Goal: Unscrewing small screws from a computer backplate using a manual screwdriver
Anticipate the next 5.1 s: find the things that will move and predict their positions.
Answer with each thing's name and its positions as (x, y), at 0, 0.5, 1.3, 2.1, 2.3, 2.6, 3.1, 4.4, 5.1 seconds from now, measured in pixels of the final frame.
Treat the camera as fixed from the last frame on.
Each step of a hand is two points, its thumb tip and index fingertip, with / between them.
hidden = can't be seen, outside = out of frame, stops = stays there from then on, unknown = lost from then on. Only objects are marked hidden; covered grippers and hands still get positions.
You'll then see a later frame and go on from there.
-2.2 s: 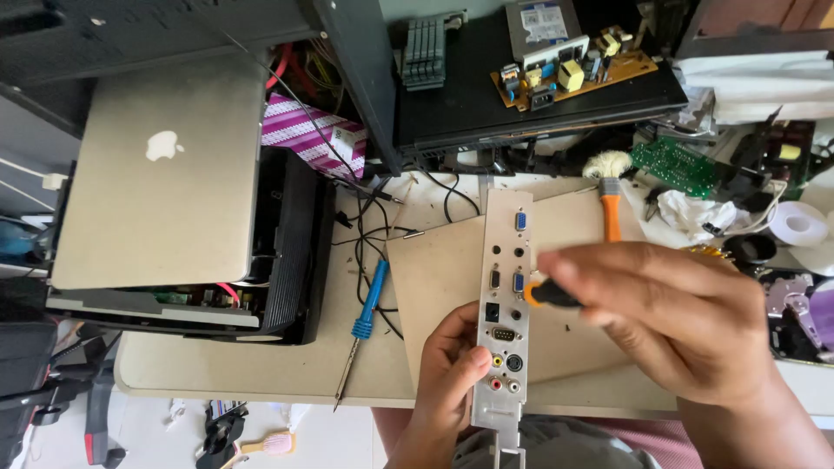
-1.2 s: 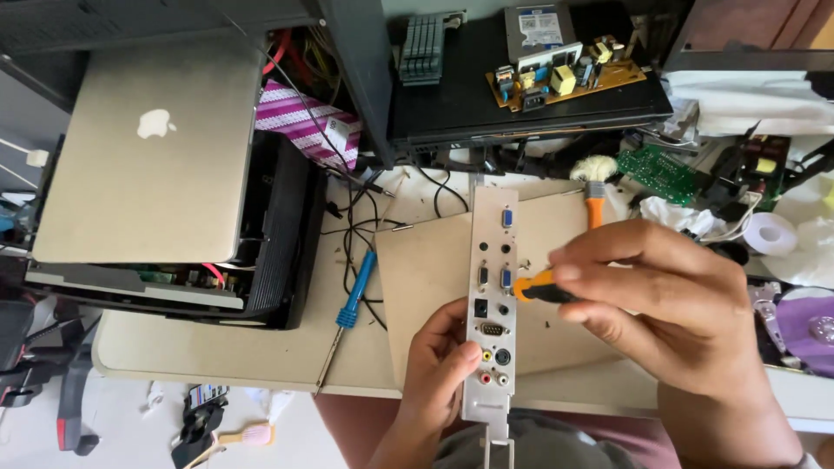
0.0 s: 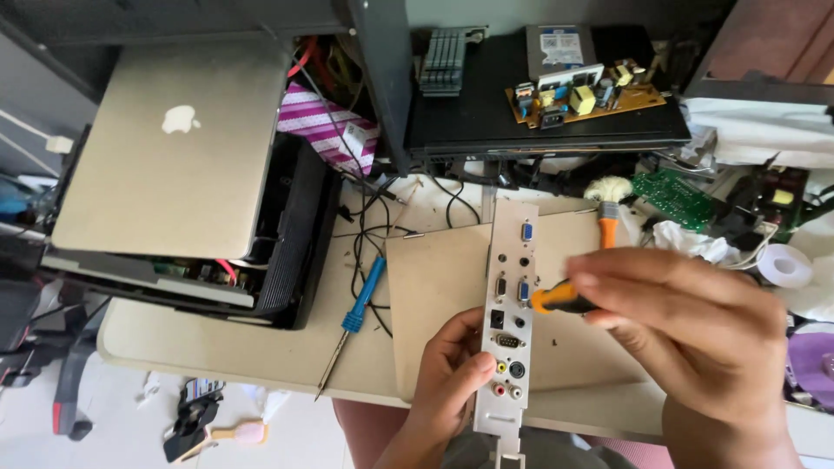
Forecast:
orange and black screwdriver: (568, 298) (582, 313) (581, 302) (581, 300) (573, 290) (564, 278) (690, 265) (581, 296) (555, 323)
right hand: (598, 316)/(585, 288) (588, 344)/(585, 312) (575, 330)/(585, 288) (577, 327)/(588, 284) (568, 325)/(566, 259) (544, 308)/(567, 258) (680, 294)/(755, 217) (553, 310)/(611, 262) (558, 328)/(537, 300)

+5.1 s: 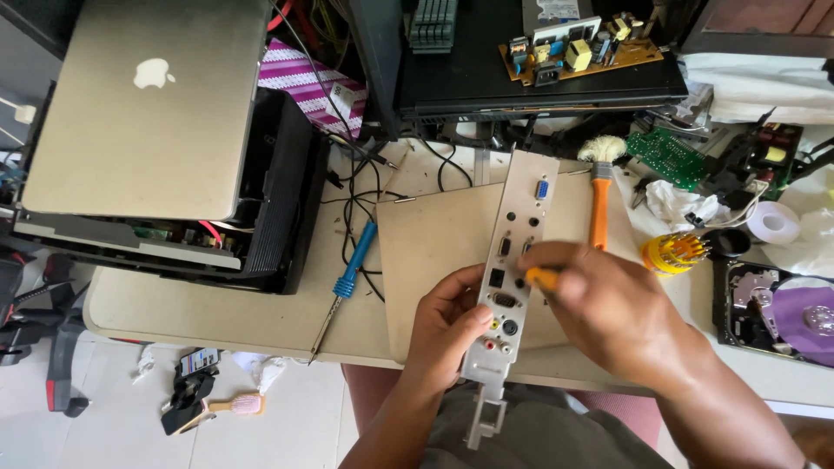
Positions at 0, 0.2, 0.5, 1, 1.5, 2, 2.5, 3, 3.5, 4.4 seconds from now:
silver computer backplate with ports: (509, 281) (504, 283) (473, 272) (453, 281) (473, 282) (494, 282) (487, 267) (492, 263) (511, 269) (505, 262)
orange and black screwdriver: (547, 279) (551, 287) (682, 232) (581, 214) (577, 215) (691, 166) (660, 142) (658, 148) (679, 157) (652, 160)
left hand: (489, 310)/(495, 272) (484, 308)/(494, 275) (459, 298)/(465, 266) (436, 311)/(442, 277) (451, 312)/(465, 273) (469, 309)/(485, 276) (448, 290)/(470, 267) (450, 286)/(473, 264) (471, 292)/(488, 268) (467, 280)/(484, 259)
right hand: (550, 285)/(530, 256) (557, 308)/(526, 274) (605, 239)/(771, 206) (556, 242)/(605, 186) (549, 240)/(601, 187) (604, 194)/(812, 121) (585, 188)/(766, 83) (591, 195)/(755, 89) (607, 203)/(782, 102) (592, 191)/(746, 110)

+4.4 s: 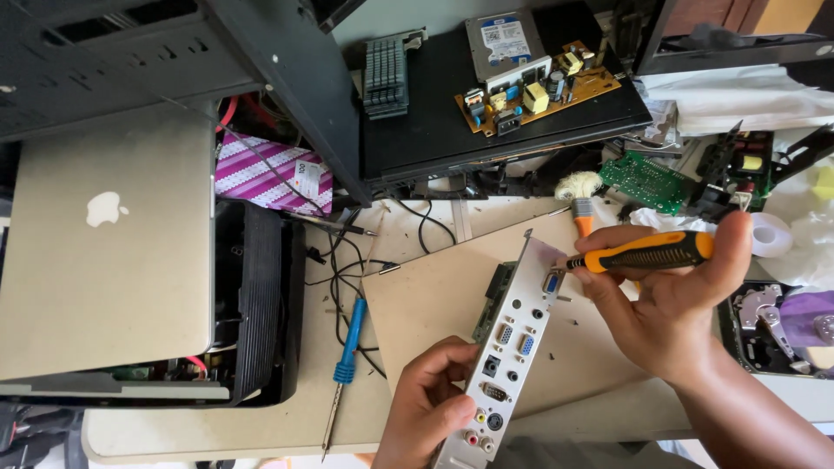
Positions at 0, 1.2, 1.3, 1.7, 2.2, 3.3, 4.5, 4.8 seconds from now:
silver computer backplate with ports: (507, 361) (476, 375) (474, 377) (473, 365) (470, 358) (471, 360) (478, 363) (474, 355)
orange and black screwdriver: (642, 254) (617, 230) (615, 219) (596, 229) (606, 232) (598, 227) (608, 235) (556, 243)
left hand: (470, 397)/(484, 354) (442, 413)/(464, 366) (439, 412)/(461, 366) (434, 398)/(458, 363) (435, 393)/(456, 362) (436, 399)/(461, 363) (441, 399)/(464, 364) (441, 393)/(462, 358)
right hand: (584, 271)/(738, 226) (543, 277)/(715, 178) (549, 268)/(706, 167) (534, 273)/(678, 184) (517, 280)/(540, 243) (526, 271)/(673, 189) (558, 278)/(675, 196) (586, 276)/(588, 220)

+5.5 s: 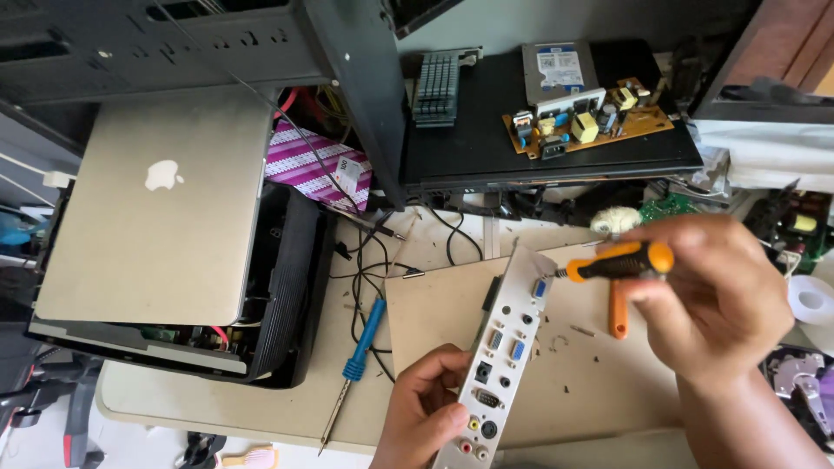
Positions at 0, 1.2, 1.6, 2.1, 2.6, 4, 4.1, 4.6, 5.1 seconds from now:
orange and black screwdriver: (615, 263) (602, 274) (603, 274) (599, 266) (600, 274) (603, 270) (602, 280) (610, 282) (602, 276)
right hand: (633, 291)/(671, 236) (611, 307)/(628, 266) (616, 315)/(635, 256) (643, 290)/(628, 243) (605, 306)/(627, 255) (660, 303)/(620, 246) (627, 311)/(623, 256) (591, 309)/(620, 259) (601, 303)/(616, 260)

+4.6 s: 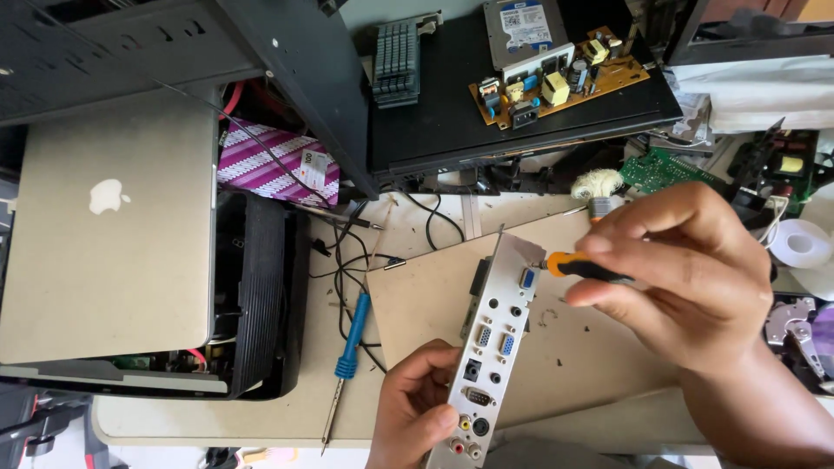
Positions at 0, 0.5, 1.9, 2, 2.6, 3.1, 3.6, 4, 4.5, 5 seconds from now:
silver computer backplate with ports: (487, 366) (488, 363) (480, 364) (478, 365) (495, 383) (436, 376) (449, 374) (467, 375) stops
orange and black screwdriver: (586, 266) (578, 260) (569, 246) (568, 247) (679, 286) (542, 274) (561, 273) (617, 240) (602, 232) (603, 230)
left hand: (452, 410)/(473, 358) (455, 404)/(471, 354) (445, 403)/(463, 353) (445, 402)/(462, 353) (464, 413)/(479, 370) (406, 411)/(424, 367) (421, 407)/(438, 365) (436, 411)/(455, 365) stops
right hand: (569, 296)/(595, 241) (579, 289)/(591, 242) (542, 258)/(589, 216) (540, 260)/(587, 220) (567, 283)/(578, 273) (526, 299)/(552, 245) (535, 304)/(579, 243) (548, 286)/(707, 186) (537, 276)/(685, 180) (540, 275)/(688, 177)

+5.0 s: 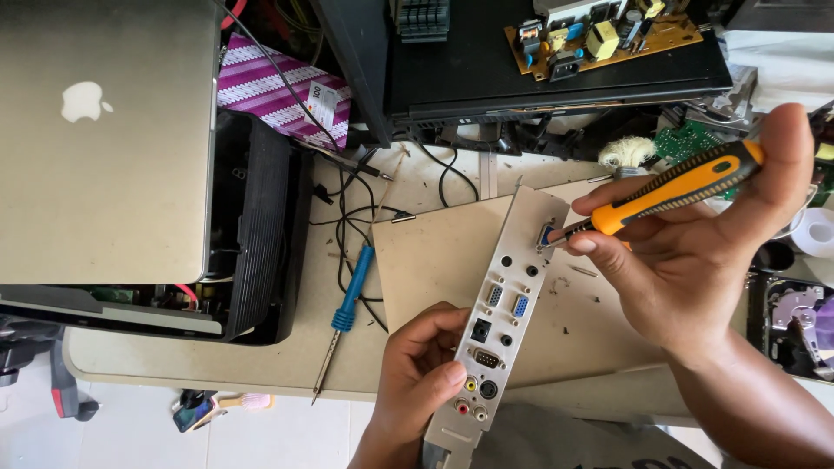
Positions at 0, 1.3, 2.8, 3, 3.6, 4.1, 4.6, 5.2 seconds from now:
orange and black screwdriver: (671, 190) (667, 192) (615, 203) (611, 220) (658, 201) (638, 211) (597, 239) (595, 227)
right hand: (584, 237)/(792, 134) (578, 240)/(789, 136) (543, 251)/(708, 144) (542, 256)/(646, 144) (596, 245)/(774, 132) (580, 247)/(718, 160) (559, 279)/(639, 203) (635, 249)/(610, 198)

